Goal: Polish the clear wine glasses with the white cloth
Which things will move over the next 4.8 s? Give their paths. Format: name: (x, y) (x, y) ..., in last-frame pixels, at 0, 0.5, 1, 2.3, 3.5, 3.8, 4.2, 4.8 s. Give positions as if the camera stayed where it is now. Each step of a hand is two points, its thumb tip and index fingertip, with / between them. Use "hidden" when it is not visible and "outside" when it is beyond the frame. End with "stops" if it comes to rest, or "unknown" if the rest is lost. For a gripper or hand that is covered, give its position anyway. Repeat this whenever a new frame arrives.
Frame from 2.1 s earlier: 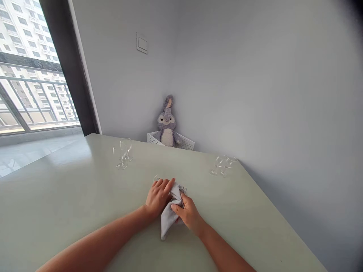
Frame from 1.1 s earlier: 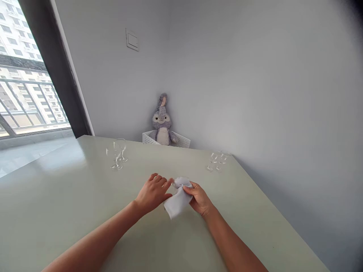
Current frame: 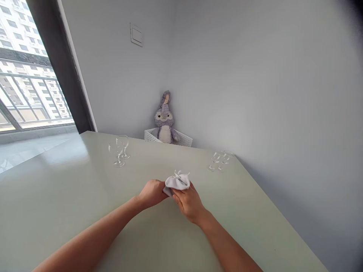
white cloth: (177, 184) (181, 187) (181, 192) (178, 189) (169, 226) stops
clear wine glass: (176, 181) (180, 180) (184, 180) (168, 178) (172, 183) (192, 170) (204, 159) (205, 158)
left hand: (168, 192)/(165, 194) (173, 186)/(174, 174) (178, 201)/(179, 180) (171, 179)/(168, 169) (177, 193)/(171, 174) (179, 195)/(175, 176) (174, 193)/(176, 180) (172, 190)/(172, 177)
right hand: (175, 197)/(168, 187) (191, 178)/(184, 178) (179, 188)/(177, 181) (179, 194)/(178, 188) (175, 191)/(174, 185) (186, 177)/(185, 176) (200, 164)/(199, 164) (202, 163)/(204, 162)

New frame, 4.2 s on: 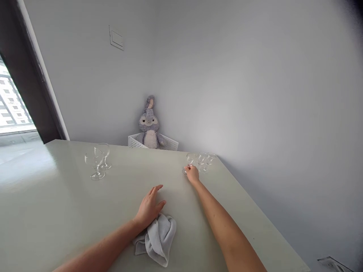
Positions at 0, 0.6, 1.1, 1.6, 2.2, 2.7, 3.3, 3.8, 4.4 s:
white cloth: (158, 238) (158, 238) (149, 247) (156, 227) (158, 218) (175, 210) (166, 220) (172, 235) (170, 223)
clear wine glass: (92, 165) (92, 165) (92, 165) (96, 167) (129, 171) (161, 186) (166, 196) (161, 211) (164, 205)
left hand: (163, 201)/(163, 187) (160, 198)/(159, 184) (110, 170)/(97, 168) (106, 167)/(93, 164) (135, 175)/(127, 166) (162, 193)/(156, 177) (164, 200)/(171, 189) (164, 201)/(161, 220) (163, 207)/(159, 213)
right hand: (186, 168)/(186, 168) (189, 167)/(190, 165) (148, 240)/(155, 234) (173, 196)/(173, 203) (172, 197)/(170, 199) (185, 194)/(181, 191) (171, 199)/(167, 196) (173, 218)/(169, 218) (171, 216)/(167, 217)

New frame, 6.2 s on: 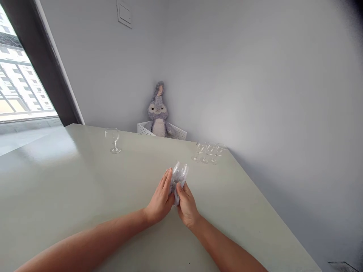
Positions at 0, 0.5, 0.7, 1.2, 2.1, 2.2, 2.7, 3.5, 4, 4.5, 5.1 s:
white cloth: (178, 190) (171, 196) (177, 184) (168, 188) (149, 223) (149, 223) (149, 223) (149, 223) (149, 211) (165, 195) (171, 196)
clear wine glass: (180, 175) (166, 178) (164, 174) (161, 171) (152, 166) (155, 169) (195, 157) (200, 157) stops
clear wine glass: (113, 140) (113, 140) (113, 140) (113, 140) (113, 140) (113, 140) (113, 140) (113, 140) (113, 140) (120, 140) (167, 175)
left hand: (174, 190)/(174, 172) (171, 180)/(173, 178) (170, 177)/(171, 176) (164, 170)/(169, 177) (163, 173)/(155, 161) (165, 176)/(158, 164) (165, 179)/(163, 166) (157, 172)/(156, 164) (120, 148)/(104, 147) (129, 141)/(121, 138) (167, 180)/(163, 164)
right hand: (180, 182)/(177, 174) (175, 183)/(172, 186) (177, 187)/(173, 181) (172, 197)/(166, 190) (172, 187)/(173, 197) (172, 184)/(172, 184) (191, 164)/(189, 167) (195, 170)/(196, 173) (160, 188)/(162, 191) (178, 175)/(176, 174) (176, 183)/(177, 171)

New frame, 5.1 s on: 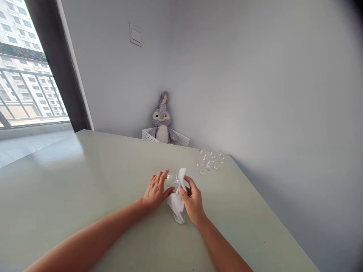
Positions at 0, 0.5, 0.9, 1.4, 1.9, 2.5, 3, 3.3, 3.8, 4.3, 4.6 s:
white cloth: (178, 199) (168, 203) (172, 207) (174, 202) (174, 199) (185, 186) (179, 181) (183, 192) (174, 198) (174, 210) (176, 197)
clear wine glass: (172, 181) (172, 185) (173, 189) (174, 186) (175, 186) (171, 186) (175, 183) (179, 187) (180, 181) (171, 183) (166, 183)
left hand: (172, 186)/(168, 170) (169, 188)/(175, 177) (171, 194)/(170, 192) (172, 193)/(171, 185) (170, 191)/(172, 180) (166, 191)/(168, 191) (168, 195)/(166, 197) (172, 193)/(175, 182) (172, 195)/(173, 174) (170, 188)/(176, 178) (172, 185)/(171, 178)
right hand: (181, 188)/(182, 177) (173, 193)/(170, 188) (178, 201)/(175, 198) (180, 193)/(176, 189) (179, 189)/(176, 187) (191, 186)/(183, 181) (176, 191)/(170, 186) (191, 177)/(186, 180) (179, 187)/(174, 185) (174, 193)/(171, 198) (174, 194)/(175, 195)

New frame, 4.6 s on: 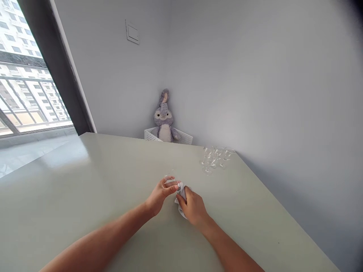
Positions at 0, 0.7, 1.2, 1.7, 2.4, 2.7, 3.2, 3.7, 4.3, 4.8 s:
white cloth: (181, 198) (175, 193) (186, 198) (182, 209) (190, 215) (191, 210) (199, 211) (199, 211) (189, 204) (191, 191)
clear wine glass: (170, 184) (166, 177) (170, 177) (169, 182) (179, 192) (194, 183) (228, 166) (221, 162) (218, 164) (218, 164)
left hand: (177, 186)/(175, 178) (168, 175)/(171, 178) (171, 179)/(170, 172) (175, 188)/(171, 172) (182, 197)/(181, 181) (187, 206)/(179, 177) (180, 213)/(189, 197) (178, 211)/(189, 198) (175, 200)/(184, 198) (168, 169)/(172, 167)
right hand: (179, 194)/(180, 195) (177, 206)/(165, 205) (190, 183)/(185, 184) (182, 188)/(171, 195) (182, 192)/(180, 187) (188, 184)/(187, 182) (222, 170)/(221, 171) (217, 168)/(217, 168) (197, 223)/(197, 218) (207, 201)/(203, 195)

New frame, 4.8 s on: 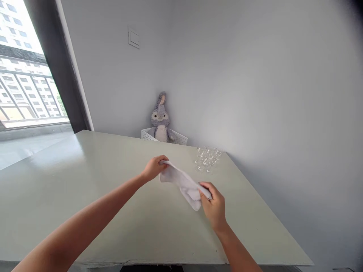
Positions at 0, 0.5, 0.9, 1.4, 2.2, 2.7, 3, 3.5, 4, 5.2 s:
white cloth: (184, 184) (174, 188) (172, 165) (100, 150) (104, 179) (188, 204) (206, 210) stops
clear wine glass: (202, 161) (202, 161) (202, 161) (202, 161) (202, 161) (202, 161) (202, 161) (202, 161) (198, 157) (121, 147)
left hand: (165, 165)/(168, 163) (180, 205)/(183, 189) (177, 175)/(178, 167) (109, 155)/(106, 151) (112, 189)/(112, 176) (195, 232)/(199, 205) (198, 201)/(197, 207) (192, 168)/(192, 164) (197, 164)/(198, 163) (128, 154)/(122, 150)
right hand: (197, 192)/(195, 187) (191, 186)/(188, 191) (191, 188)/(190, 194) (189, 190)/(190, 199) (185, 191)/(184, 198) (191, 187)/(187, 193) (195, 183)/(194, 189) (191, 181)/(191, 186) (191, 181)/(191, 186) (191, 182)/(194, 189)

